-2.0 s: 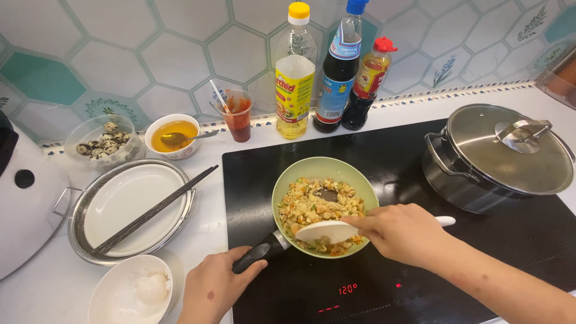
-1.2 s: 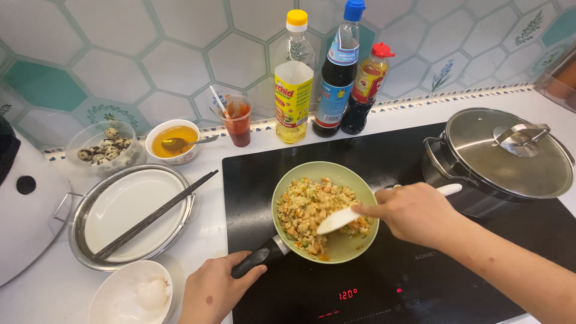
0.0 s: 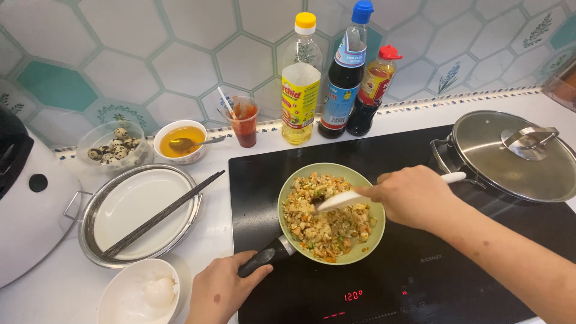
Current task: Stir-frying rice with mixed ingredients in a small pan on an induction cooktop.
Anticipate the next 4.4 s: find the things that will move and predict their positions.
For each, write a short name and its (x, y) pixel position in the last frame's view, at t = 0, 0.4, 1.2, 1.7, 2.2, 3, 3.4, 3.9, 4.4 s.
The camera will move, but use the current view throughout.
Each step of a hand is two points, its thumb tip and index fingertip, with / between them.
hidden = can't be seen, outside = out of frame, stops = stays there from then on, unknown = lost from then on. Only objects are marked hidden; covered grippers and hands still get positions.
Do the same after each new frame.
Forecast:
white plastic rice paddle: (355, 196) (333, 200) (350, 171) (355, 200) (345, 206) (347, 213) (339, 183) (328, 214) (328, 189)
right hand: (381, 200)/(353, 189) (361, 207)/(332, 196) (376, 184)/(355, 164) (384, 219)/(362, 189) (364, 219)/(344, 190) (377, 219)/(344, 202) (370, 197)/(338, 177) (358, 216)/(321, 214) (360, 197)/(328, 184)

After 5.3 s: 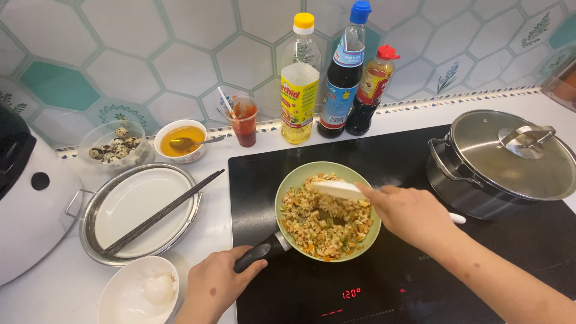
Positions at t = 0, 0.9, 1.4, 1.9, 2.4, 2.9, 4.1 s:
white plastic rice paddle: (355, 193) (350, 198) (346, 189) (367, 196) (365, 190) (346, 217) (336, 226)
left hand: (263, 265)/(253, 254) (262, 264)/(250, 255) (262, 266)/(246, 246) outside/(333, 323) (329, 305)/(308, 302) (261, 261)/(248, 255) (263, 264)/(250, 253)
right hand: (375, 206)/(356, 181) (374, 216)/(351, 192) (372, 203)/(349, 182) (380, 206)/(368, 187) (379, 198)/(370, 181) (366, 223)/(346, 206) (356, 231)/(328, 214)

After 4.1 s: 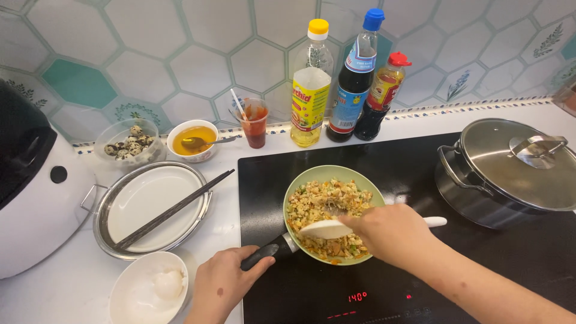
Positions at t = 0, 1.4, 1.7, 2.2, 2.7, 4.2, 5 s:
white plastic rice paddle: (344, 228) (366, 185) (367, 182) (369, 200) (351, 209) (325, 212) (350, 234)
right hand: (364, 233)/(336, 215) (385, 197)/(367, 174) (381, 203)/(367, 173) (391, 214)/(376, 193) (370, 220)/(349, 198) (353, 222)/(318, 215) (381, 239)/(347, 236)

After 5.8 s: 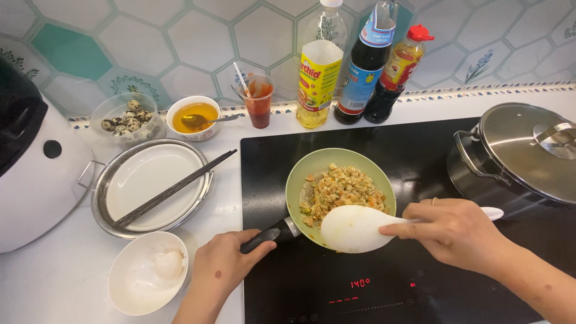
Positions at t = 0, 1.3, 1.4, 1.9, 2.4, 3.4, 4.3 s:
white plastic rice paddle: (373, 227) (365, 198) (364, 184) (350, 178) (368, 187) (342, 188) (364, 180)
right hand: (416, 231)/(378, 226) (395, 203)/(363, 189) (397, 196)/(362, 174) (380, 186)/(352, 168) (397, 199)/(370, 176) (373, 200)/(340, 176) (386, 198)/(367, 172)

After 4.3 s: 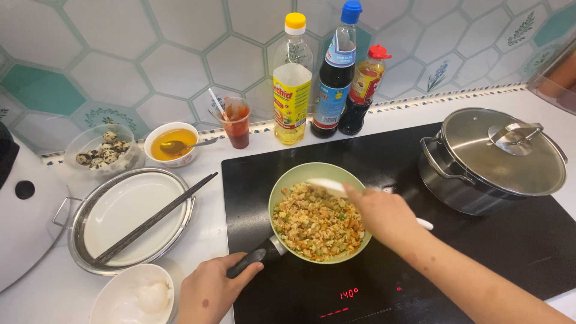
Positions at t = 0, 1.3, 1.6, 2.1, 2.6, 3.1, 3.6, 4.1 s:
white plastic rice paddle: (345, 191) (353, 206) (349, 196) (315, 214) (337, 205) (353, 206) (350, 186) (367, 218)
right hand: (367, 207)/(347, 183) (365, 206)/(370, 209) (368, 204)/(350, 189) (328, 222)/(313, 209) (351, 211)/(328, 192) (376, 205)/(349, 195) (378, 183)/(347, 174) (379, 218)/(364, 204)

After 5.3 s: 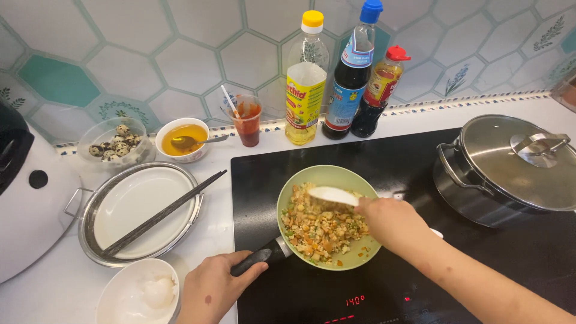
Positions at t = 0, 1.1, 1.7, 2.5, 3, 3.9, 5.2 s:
white plastic rice paddle: (351, 201) (336, 211) (354, 196) (351, 195) (358, 200) (371, 230) (337, 204)
right hand: (366, 215)/(361, 210) (348, 217)/(338, 200) (364, 204)/(360, 188) (360, 205)/(367, 199) (376, 211)/(377, 205) (388, 231)/(385, 231) (349, 202)/(353, 206)

